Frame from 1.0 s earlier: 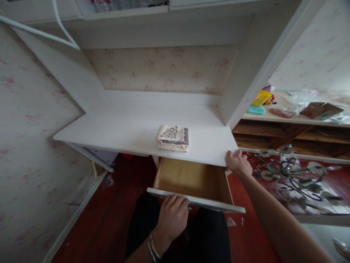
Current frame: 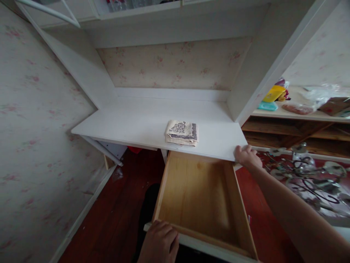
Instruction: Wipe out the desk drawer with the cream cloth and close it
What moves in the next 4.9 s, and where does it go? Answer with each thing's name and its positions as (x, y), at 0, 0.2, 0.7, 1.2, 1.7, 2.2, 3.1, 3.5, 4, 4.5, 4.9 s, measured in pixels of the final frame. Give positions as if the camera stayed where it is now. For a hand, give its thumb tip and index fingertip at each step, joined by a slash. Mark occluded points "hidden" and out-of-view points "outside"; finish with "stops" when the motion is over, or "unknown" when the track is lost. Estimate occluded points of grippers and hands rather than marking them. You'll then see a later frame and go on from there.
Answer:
cream patterned cloth: (182, 132) (182, 132) (179, 130) (183, 141) (179, 177) (183, 169) (207, 174) (207, 193) (198, 201) (179, 185) (183, 166)
wooden desk drawer with white front: (201, 203) (201, 203) (199, 203) (198, 202) (198, 198) (196, 199) (197, 198) (198, 199) (196, 197) stops
left hand: (174, 233)/(176, 241) (175, 231)/(175, 241) (174, 219)/(175, 228) (174, 220)/(175, 226) (174, 220)/(175, 225) (174, 218)/(176, 223) (175, 217)/(176, 225) (175, 217)/(175, 224) stops

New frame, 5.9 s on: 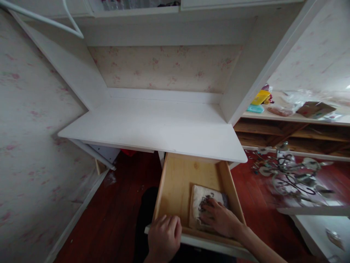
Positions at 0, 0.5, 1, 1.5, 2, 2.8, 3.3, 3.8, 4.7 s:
cream patterned cloth: (206, 205) (197, 202) (177, 196) (181, 169) (205, 174) (187, 198) (178, 177) (189, 171) (207, 204)
right hand: (204, 217)/(202, 206) (195, 214)/(188, 195) (167, 207)/(168, 188) (176, 179)/(174, 166) (204, 184)/(201, 171) (178, 216)/(179, 202) (167, 184)/(171, 173) (188, 179)/(189, 169) (209, 223)/(201, 203)

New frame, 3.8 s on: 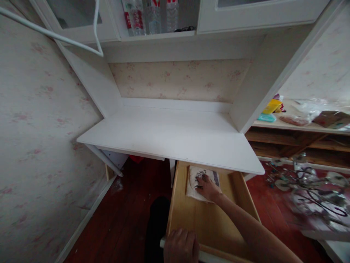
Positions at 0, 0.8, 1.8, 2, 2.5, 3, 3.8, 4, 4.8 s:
cream patterned cloth: (201, 181) (223, 219) (191, 178) (196, 179) (218, 190) (222, 220) (189, 206) (189, 194) (218, 185)
right hand: (201, 190)/(201, 179) (226, 241)/(216, 217) (184, 185)/(183, 173) (192, 188)/(190, 175) (220, 200)/(215, 185) (222, 236)/(217, 214) (185, 221)/(180, 200) (183, 207)/(182, 188) (219, 196)/(215, 181)

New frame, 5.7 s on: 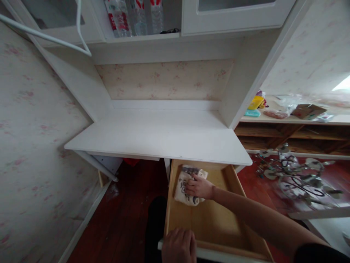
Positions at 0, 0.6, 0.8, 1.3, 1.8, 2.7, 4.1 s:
cream patterned cloth: (189, 184) (203, 179) (224, 180) (230, 222) (212, 220) hidden (224, 183)
right hand: (190, 192)/(185, 194) (207, 183)/(203, 185) (226, 183)/(221, 185) (245, 231)/(231, 220) (214, 225)/(212, 224) unknown

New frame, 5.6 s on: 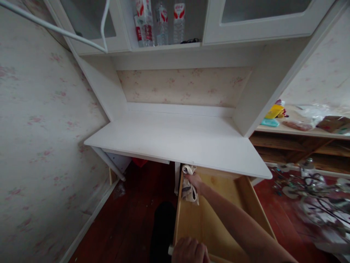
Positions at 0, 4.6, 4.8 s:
cream patterned cloth: (189, 184) (169, 230) (171, 235)
left hand: (198, 243)/(201, 254) (155, 230)/(157, 232) (157, 230)/(157, 230)
right hand: (185, 175)/(184, 174) (185, 240)/(174, 229) (183, 252)/(173, 241)

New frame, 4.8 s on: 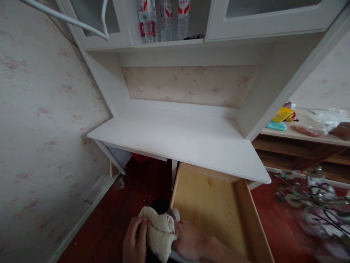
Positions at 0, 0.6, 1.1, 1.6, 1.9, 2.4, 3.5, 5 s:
cream patterned cloth: (160, 229) (219, 240) (272, 250) (247, 203) (240, 191) (259, 239) (170, 212) (158, 232)
left hand: (146, 222)/(147, 223) (185, 227)/(187, 233) (185, 231)/(186, 235) (186, 231)/(187, 236) (185, 229)/(187, 234) (186, 231)/(186, 236) (157, 243)/(161, 239) (156, 246)/(160, 238)

